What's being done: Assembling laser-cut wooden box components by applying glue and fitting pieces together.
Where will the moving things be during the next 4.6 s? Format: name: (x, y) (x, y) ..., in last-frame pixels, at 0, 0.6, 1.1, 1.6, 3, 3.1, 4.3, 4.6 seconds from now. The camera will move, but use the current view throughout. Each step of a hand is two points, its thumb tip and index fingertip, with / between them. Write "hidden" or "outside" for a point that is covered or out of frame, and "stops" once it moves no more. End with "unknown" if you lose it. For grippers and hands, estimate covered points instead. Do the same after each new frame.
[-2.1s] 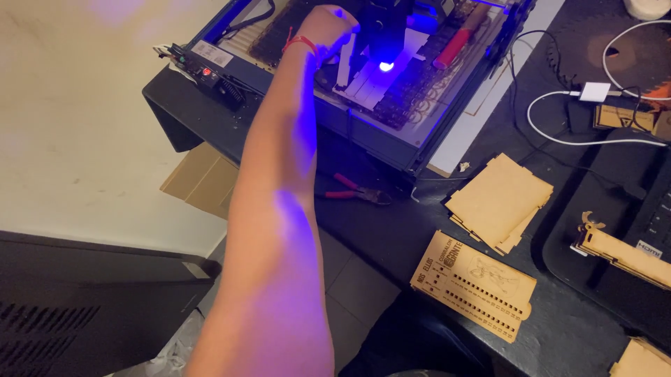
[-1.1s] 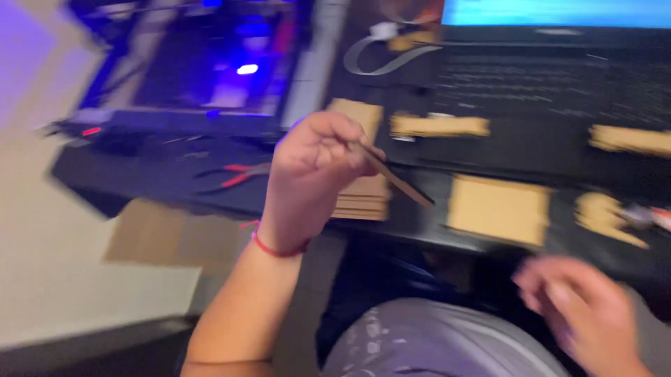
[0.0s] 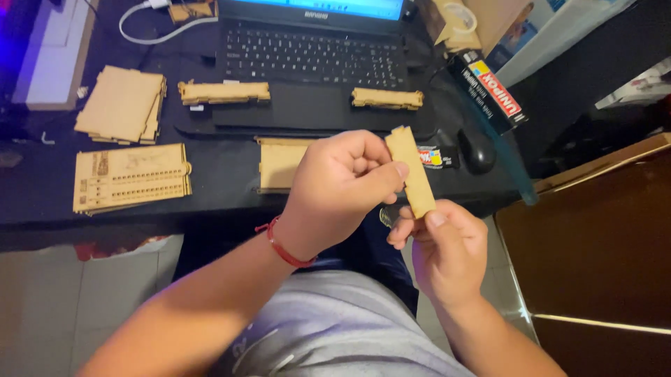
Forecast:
narrow notched wooden side panel: (411, 172) (236, 188) (249, 185) (336, 143) (364, 147) (365, 147) (320, 140) (334, 158)
thin wooden glue applicator stick: (376, 159) (376, 159) (376, 159) (372, 169) (369, 157) (371, 157) (385, 131) (381, 143)
left hand: (401, 167)/(388, 179) (240, 185)/(248, 199) (241, 183)/(247, 183) (324, 151)/(326, 151) (331, 150)/(327, 163) (331, 150)/(328, 163) (313, 155)/(326, 158) (327, 182)/(331, 177)
right hand: (432, 213)/(405, 215) (390, 204)/(387, 198) (412, 166)/(409, 155) (383, 181)/(386, 178) (386, 168)/(387, 166) (386, 169)/(387, 166) (402, 147)/(398, 152) (398, 160)/(400, 166)

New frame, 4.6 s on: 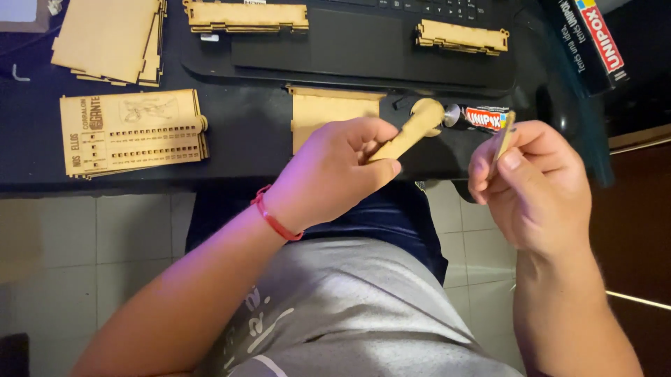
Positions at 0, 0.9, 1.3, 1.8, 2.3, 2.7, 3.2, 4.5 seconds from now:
narrow notched wooden side panel: (407, 136) (405, 211) (379, 228) (376, 230) (381, 228) (386, 230) (393, 234) (410, 238)
thin wooden glue applicator stick: (505, 136) (449, 224) (425, 200) (421, 197) (418, 204) (417, 217) (434, 199) (437, 221)
left hand: (394, 168)/(398, 161) (399, 208)/(366, 230) (371, 223)/(341, 244) (368, 224)/(332, 243) (363, 228)/(340, 245) (367, 229)/(337, 247) (378, 233)/(356, 260) (397, 234)/(375, 260)
right hand: (505, 153)/(500, 157) (448, 235)/(443, 227) (432, 213)/(437, 211) (430, 208)/(430, 207) (439, 211)/(433, 214) (439, 215)/(441, 223) (449, 211)/(456, 213) (458, 233)/(452, 229)

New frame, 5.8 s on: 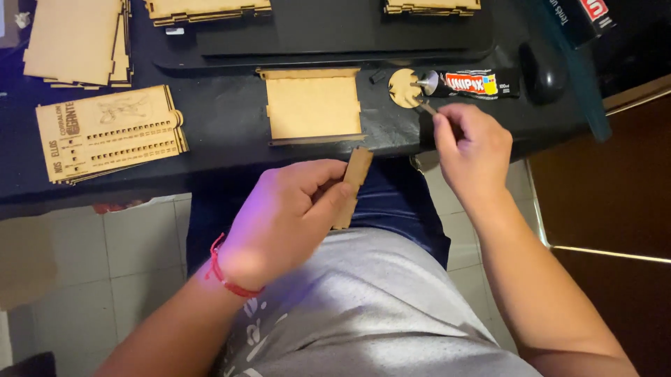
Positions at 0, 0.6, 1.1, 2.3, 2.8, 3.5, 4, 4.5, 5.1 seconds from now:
narrow notched wooden side panel: (352, 186) (344, 182) (342, 179) (401, 142) (405, 145) (416, 154) (421, 159) (431, 174) (432, 175)
thin wooden glue applicator stick: (428, 108) (414, 106) (413, 103) (431, 172) (437, 169) (450, 181) (445, 203) (455, 195) (461, 191)
left hand: (344, 189)/(333, 217) (333, 184)/(326, 208) (331, 184)/(326, 207) (391, 142)/(391, 161) (393, 144)/(393, 165) (403, 155)/(400, 175) (408, 162)/(400, 185) (418, 176)/(406, 202) (421, 175)/(408, 199)
right hand: (442, 120)/(438, 119) (426, 122)/(426, 117) (423, 121)/(423, 116) (453, 176)/(459, 175) (462, 177)/(466, 179) (478, 190)/(479, 195) (483, 213)/(473, 214) (489, 195)/(485, 199) (489, 193)/(486, 192)

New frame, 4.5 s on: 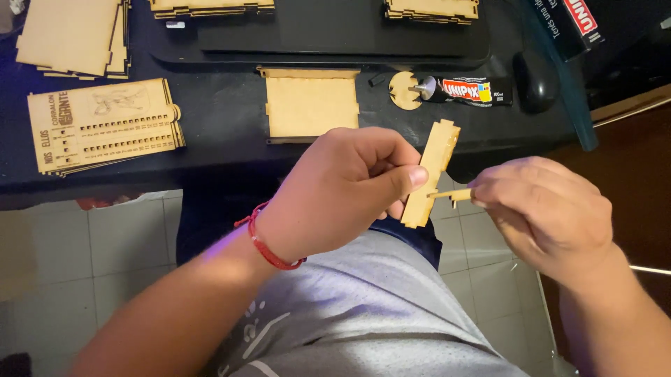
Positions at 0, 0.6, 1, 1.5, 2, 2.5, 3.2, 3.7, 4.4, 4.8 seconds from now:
narrow notched wooden side panel: (431, 173) (431, 174) (398, 135) (393, 50) (408, 47) (407, 49) (372, 70) (373, 96) (366, 93) (367, 97)
thin wooden glue applicator stick: (452, 195) (457, 192) (477, 141) (451, 103) (453, 103) (426, 109) (423, 94) (481, 44) (423, 105) (416, 105)
left hand: (417, 174)/(406, 199) (420, 174)/(407, 197) (385, 142)/(388, 166) (388, 46)/(382, 62) (399, 41)/(396, 57) (401, 40)/(395, 55) (365, 70)/(360, 82) (364, 90)/(359, 109) (338, 102)/(351, 107) (335, 101)/(345, 115)
right hand: (484, 196)/(481, 199) (484, 194)/(480, 194) (496, 146)/(500, 135) (465, 101)/(457, 99) (466, 102)/(458, 102) (436, 122)/(435, 116) (435, 109)/(437, 102) (498, 61)/(493, 67) (438, 116)/(438, 114) (436, 111)/(432, 117)

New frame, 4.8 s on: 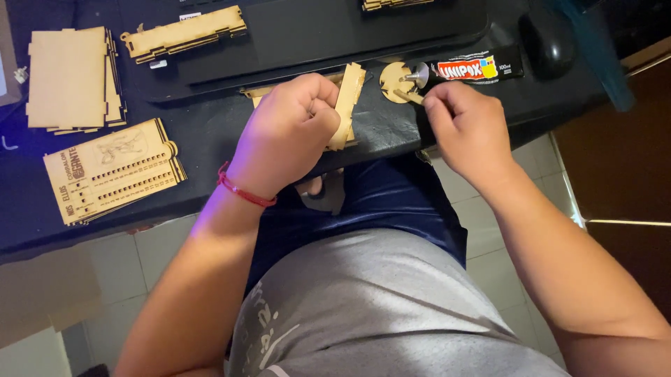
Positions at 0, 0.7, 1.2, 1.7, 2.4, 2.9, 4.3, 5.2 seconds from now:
narrow notched wooden side panel: (346, 105) (378, 94) (386, 88) (398, 96) (415, 99) (422, 110) (427, 135) (432, 161)
thin wooden glue applicator stick: (411, 96) (492, 26) (463, 87) (438, 140) (438, 151) (452, 128) (470, 128) (509, 115)
left hand: (314, 115)/(327, 127) (355, 112)/(370, 114) (364, 105)/(379, 106) (374, 114)/(390, 119) (380, 119)/(392, 126) (379, 130)/(402, 137) (388, 154)/(390, 163) (394, 177)/(410, 188)
right hand: (432, 99)/(430, 106) (509, 34)/(508, 49) outside (464, 137)/(463, 139) (464, 145)/(462, 154) (478, 121)/(475, 135) (501, 123)/(508, 129) (546, 108)/(552, 102)

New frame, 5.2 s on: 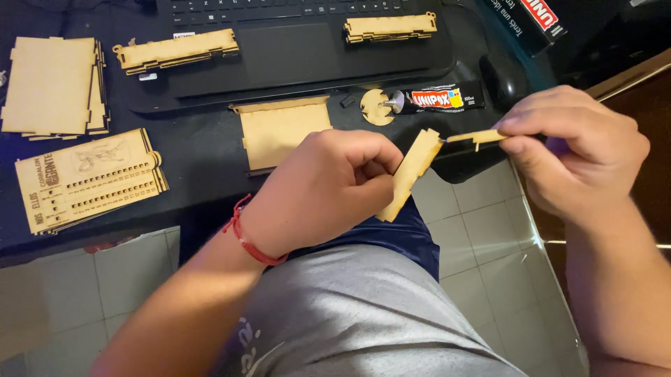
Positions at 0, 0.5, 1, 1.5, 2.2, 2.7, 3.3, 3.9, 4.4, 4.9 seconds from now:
narrow notched wooden side panel: (411, 174) (411, 183) (416, 187) (410, 185) (389, 177) (276, 128) (273, 136) (309, 168) stops
thin wooden glue applicator stick: (475, 137) (470, 138) (482, 146) (467, 142) (492, 140) (402, 115) (394, 109) (434, 72) (435, 65) (424, 77)
left hand: (377, 187)/(392, 197) (374, 194)/(381, 206) (371, 202)/(373, 214) (370, 198)/(368, 212) (352, 162)/(362, 168) (251, 139)/(260, 139) (244, 146)/(254, 152) (274, 164)/(291, 167) stops
right hand: (504, 132)/(509, 128) (499, 134)/(498, 130) (506, 126)/(500, 124) (495, 119)/(492, 121) (518, 139)/(527, 125) (415, 125)/(416, 121) (404, 120)/(404, 121) (447, 88)/(449, 97) (453, 78)/(450, 70) (442, 83)/(449, 86)

